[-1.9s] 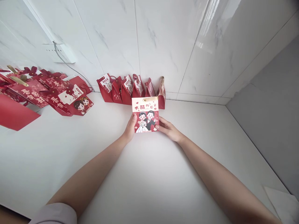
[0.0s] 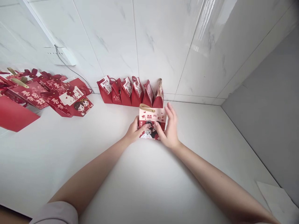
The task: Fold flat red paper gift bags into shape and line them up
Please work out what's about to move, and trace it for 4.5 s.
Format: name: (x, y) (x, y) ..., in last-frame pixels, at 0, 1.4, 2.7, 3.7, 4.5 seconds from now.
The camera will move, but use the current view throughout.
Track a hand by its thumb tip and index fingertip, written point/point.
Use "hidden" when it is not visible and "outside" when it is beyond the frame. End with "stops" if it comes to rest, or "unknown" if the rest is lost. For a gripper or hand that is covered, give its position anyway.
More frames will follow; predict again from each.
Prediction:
red gift bag with bride and groom in white dress and suit: (152, 123) (152, 116) (141, 125) (141, 138) (140, 139)
left hand: (147, 124)/(146, 118) (140, 118)/(144, 119) (139, 116)/(145, 115) (135, 124)/(139, 120) (144, 128)/(139, 132)
right hand: (155, 123)/(164, 107) (155, 124)/(156, 127) (153, 130)/(145, 122) (149, 119)/(147, 118) (155, 126)/(153, 122)

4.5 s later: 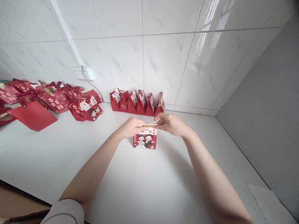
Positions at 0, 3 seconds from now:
right hand: (157, 128)/(156, 124) (172, 132)/(168, 126)

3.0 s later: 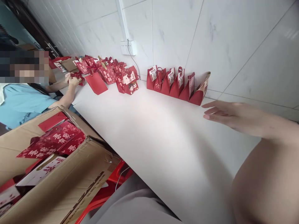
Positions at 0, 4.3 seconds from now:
right hand: (207, 115)/(203, 109) (193, 116)/(191, 113)

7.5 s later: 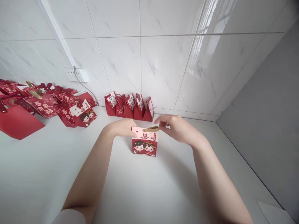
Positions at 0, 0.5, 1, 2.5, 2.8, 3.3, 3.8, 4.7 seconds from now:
red gift bag with two cartoon faces and gold handle: (145, 141) (146, 144) (146, 143) (147, 144) (144, 140) (146, 129) (147, 127) (149, 128)
left hand: (136, 137)/(130, 133) (151, 136)/(151, 138) (145, 131)/(149, 133) (143, 131)/(143, 136) (140, 146)/(144, 137) (143, 135)/(142, 130) (139, 129)/(141, 127) (141, 133)/(144, 129)
right hand: (164, 127)/(155, 125) (160, 134)/(155, 136) (161, 130)/(160, 134) (163, 132)/(161, 129) (160, 139)/(156, 130) (154, 139)/(154, 129) (155, 138)/(154, 127) (159, 136)/(156, 125)

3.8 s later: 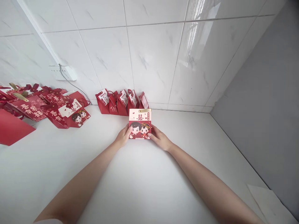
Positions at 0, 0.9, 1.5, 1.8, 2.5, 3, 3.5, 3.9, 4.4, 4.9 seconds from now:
red gift bag with two cartoon faces and gold handle: (140, 124) (142, 124) (143, 124) (144, 123) (145, 127) (145, 128) (144, 127) (143, 128) (145, 117) (142, 126)
left hand: (132, 127)/(135, 124) (135, 130)/(138, 126) (136, 131)/(139, 129) (136, 132)/(140, 130) (137, 134)/(141, 132) (139, 134)/(139, 135) (140, 136)/(138, 137) (135, 128)/(132, 138) (136, 129)/(137, 122) (140, 133)/(142, 123)
right hand: (149, 134)/(148, 123) (152, 132)/(149, 121) (153, 131)/(154, 133) (154, 129)/(152, 134) (152, 133)/(154, 131) (155, 129)/(160, 135) (152, 132)/(148, 126) (151, 134)/(151, 123) (152, 133)/(151, 127) (146, 141)/(153, 119)

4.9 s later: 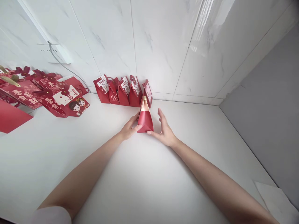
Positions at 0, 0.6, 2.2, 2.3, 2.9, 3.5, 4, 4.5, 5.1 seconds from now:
red gift bag with two cartoon faces and gold handle: (145, 117) (146, 119) (152, 117) (152, 117) (145, 116) (148, 119) stops
left hand: (143, 125)/(144, 114) (144, 130)/(146, 115) (142, 124)/(144, 115) (140, 123)/(144, 115) (134, 117)/(135, 107) (142, 124)/(141, 111) (144, 129)/(143, 113) (144, 129)/(143, 113) (139, 120)/(143, 115)
right hand: (149, 133)/(158, 111) (152, 136)/(150, 117) (160, 122)/(155, 122) (158, 124)/(153, 122) (156, 131)/(157, 127) (157, 128)/(159, 110) (157, 128)/(155, 115) stops

